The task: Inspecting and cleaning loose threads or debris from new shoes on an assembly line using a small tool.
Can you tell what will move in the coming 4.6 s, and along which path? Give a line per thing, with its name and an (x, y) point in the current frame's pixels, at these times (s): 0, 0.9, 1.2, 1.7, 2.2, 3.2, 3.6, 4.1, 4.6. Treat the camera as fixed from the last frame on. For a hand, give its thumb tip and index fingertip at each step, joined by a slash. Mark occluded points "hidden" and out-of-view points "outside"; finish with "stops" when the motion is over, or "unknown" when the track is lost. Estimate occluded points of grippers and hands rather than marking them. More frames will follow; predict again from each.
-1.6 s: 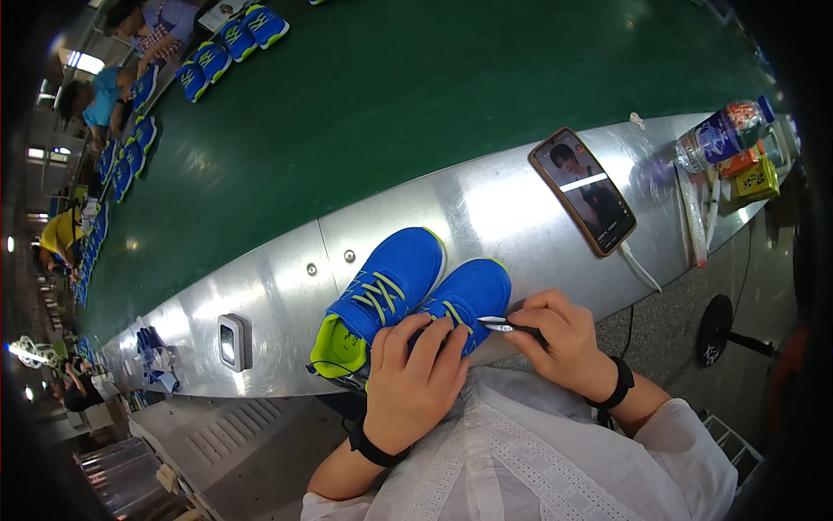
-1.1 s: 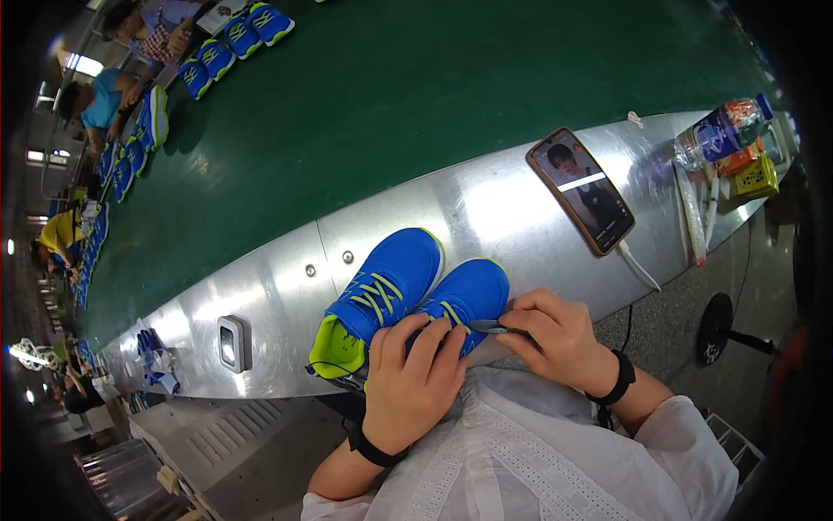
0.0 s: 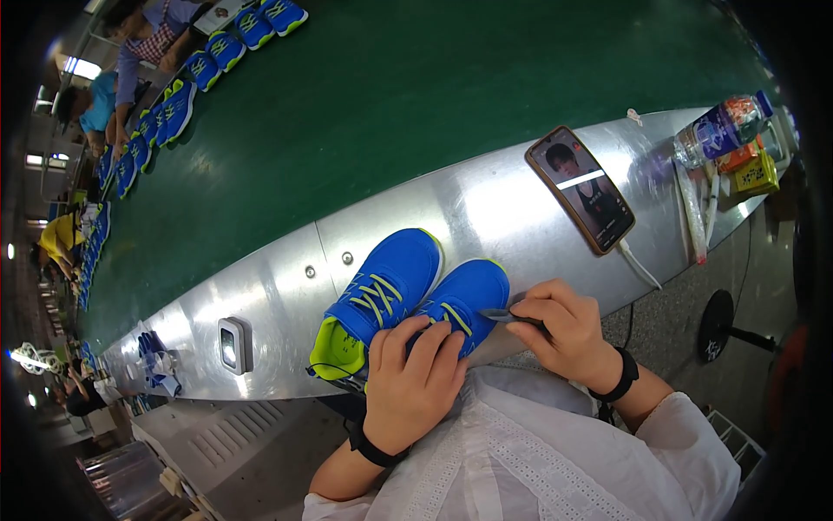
pair of blue and lime sneakers: hidden (416, 301) (416, 302) (414, 305) (418, 311) outside outside stops
blue and lime sneaker: (284, 14) (284, 14) (284, 14) (284, 14) (284, 14) (284, 14) (284, 14) outside (353, 25)
blue and lime sneaker: (255, 27) (255, 27) (255, 27) (255, 27) (255, 27) (255, 27) (255, 27) outside (302, 31)
small thread snips: (510, 317) (499, 327) (500, 330) (514, 319) (516, 299) (560, 299) stops
right hand: (508, 328)/(518, 312) (503, 337)/(512, 318) (505, 339)/(513, 321) (509, 329)/(519, 312) (499, 314)/(509, 279) (553, 301)/(557, 289) (566, 309)/(567, 300) (577, 308)/(576, 315) (552, 293)/(558, 281)

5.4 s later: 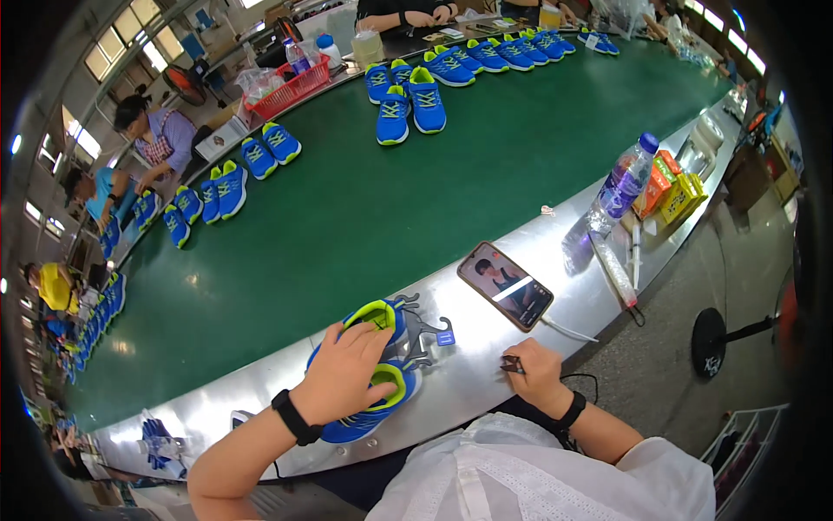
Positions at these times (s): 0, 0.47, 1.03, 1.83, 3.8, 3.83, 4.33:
blue and lime sneaker: (368, 404) (335, 358) (350, 377) (341, 404) stops
blue and lime sneaker: (358, 339) (397, 363) (399, 372) (398, 374) (401, 375) (402, 375) (395, 379)
small thread snips: (513, 365) (510, 369) (483, 396) (451, 393) (445, 385) (445, 381) (445, 371)
left hand: (383, 383)/(387, 336) (386, 418)/(386, 414) (386, 449)/(367, 425) (382, 406)/(370, 381) (389, 413)/(382, 391) (390, 412)/(384, 389) (394, 406)/(392, 383)
right hand: (512, 363)/(509, 354) (510, 366)/(508, 360) (477, 397)/(470, 388) (436, 402)/(438, 387) (431, 396)/(439, 382) (435, 394)/(441, 380) (436, 386)/(431, 380)

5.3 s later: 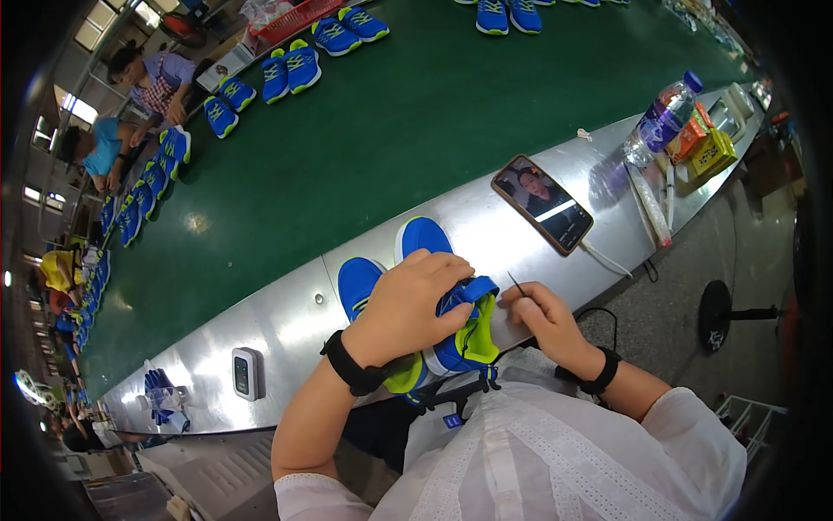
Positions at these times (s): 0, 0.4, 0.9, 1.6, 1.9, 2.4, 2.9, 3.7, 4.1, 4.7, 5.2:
blue and lime sneaker: (372, 313) (372, 313) (372, 313) (372, 313) (372, 313) (370, 333) (386, 324) (396, 326) (393, 321) (394, 330) (412, 335)
blue and lime sneaker: (446, 293) (457, 295) (456, 295) (457, 302) (435, 305) (425, 302) (452, 298) (461, 300) (454, 297) (451, 300) (452, 284)
small thread snips: (521, 290) (523, 312) (503, 280) (504, 290) (517, 322) (473, 309) (507, 325) (511, 332) (500, 329) (500, 318) (505, 300)
left hand: (463, 309)/(472, 275) (471, 283)/(476, 262) (471, 284)/(473, 265) (475, 304)/(475, 282) (423, 327)/(426, 296) (383, 366)/(337, 331) (390, 369)/(353, 330) (396, 372)/(366, 340) (405, 373)/(358, 329) (374, 361)/(346, 323) (380, 350)/(396, 320)
right hand: (516, 306)/(505, 299) (522, 329)/(528, 307) (526, 302)/(526, 284) (521, 313)/(528, 309) (506, 337)/(520, 310) (453, 330)/(458, 296) (486, 337)/(490, 308) (490, 340)/(497, 315) (482, 338)/(489, 308) (480, 334)/(489, 300) (481, 311)/(487, 281)

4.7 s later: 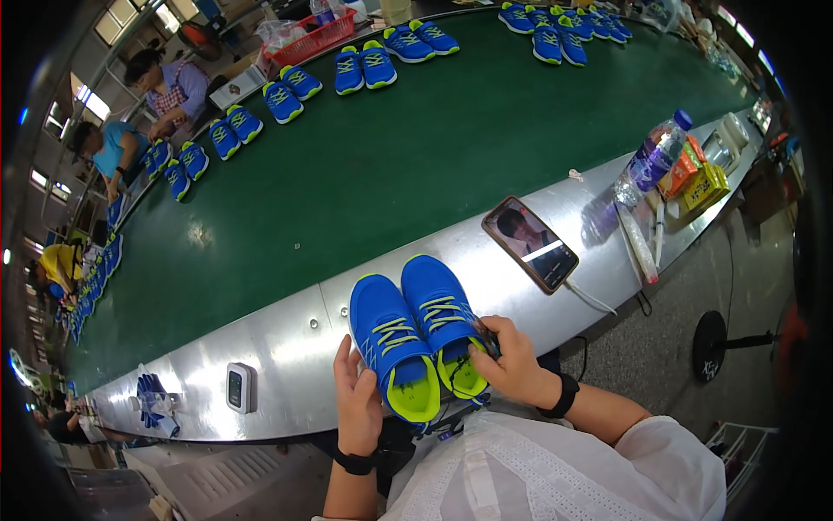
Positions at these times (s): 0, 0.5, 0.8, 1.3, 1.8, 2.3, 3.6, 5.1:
blue and lime sneaker: (392, 344) (407, 350) (402, 355) (397, 361) (401, 361) (396, 359) (400, 357) (392, 357)
small thread snips: (488, 339) (494, 323) (493, 322) (466, 352) (458, 346) hidden hidden (466, 366)
left hand: (371, 369)/(349, 335) (378, 360)/(395, 336) (381, 365)/(391, 337) (379, 364)/(400, 342) (382, 364)/(400, 340) (382, 366)/(394, 337) (383, 361)/(400, 336) (357, 358)/(403, 338)
right hand: (469, 353)/(479, 322) (471, 332)/(479, 306) (473, 332)/(480, 307) (482, 365)/(480, 340) (483, 371)/(483, 356) (477, 374)/(485, 363) (484, 373)/(484, 360) (470, 378)/(470, 349)

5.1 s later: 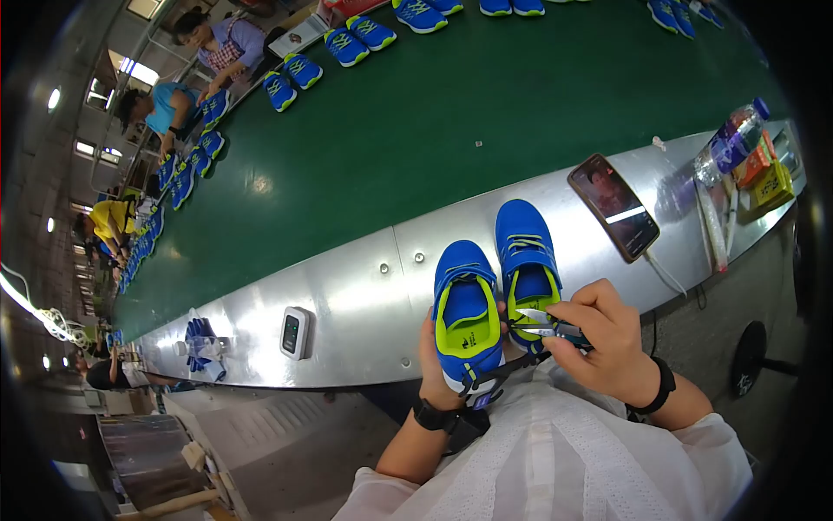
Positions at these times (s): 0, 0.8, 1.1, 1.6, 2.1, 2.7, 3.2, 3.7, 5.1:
blue and lime sneaker: (467, 310) (472, 312) (453, 303) (454, 317) (456, 315) (474, 310) (477, 309) (471, 307) (450, 282)
small thread snips: (549, 327) (518, 317) (553, 315) (568, 304) (576, 298) (568, 297) (568, 295) (569, 294) (573, 290)
left hand: (429, 308)/(480, 291) (437, 317)/(479, 299) (416, 319)/(457, 293) (422, 342)/(458, 303) (422, 335)/(460, 292) (442, 307)/(480, 295) (438, 318)/(437, 295) (464, 332)/(439, 300) (486, 364)/(498, 339)
right hand: (551, 341)/(557, 310) (521, 337)/(529, 303) (543, 333)/(552, 304) (557, 315)/(566, 280) (567, 305)/(573, 282) (555, 309)/(566, 281) (554, 309)/(566, 279) (549, 310)/(563, 272) (561, 298)/(551, 288)

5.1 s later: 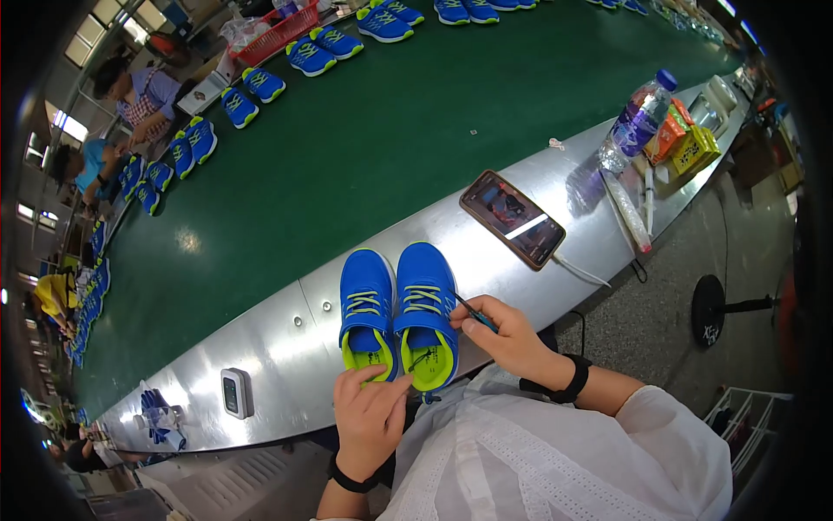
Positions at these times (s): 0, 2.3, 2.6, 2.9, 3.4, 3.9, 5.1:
blue and lime sneaker: (427, 313) (407, 306) (406, 305) (407, 304) (428, 303) (435, 299) (410, 294)
small thread snips: (476, 314) (459, 305) (462, 301) (459, 310) (478, 320) (484, 301) (470, 304)
right hand: (465, 325)/(454, 316) (446, 313)/(438, 291) (449, 312)/(440, 296) (441, 326)/(445, 298) (455, 340)/(456, 300) (470, 323)/(468, 299) (459, 314)/(450, 289)

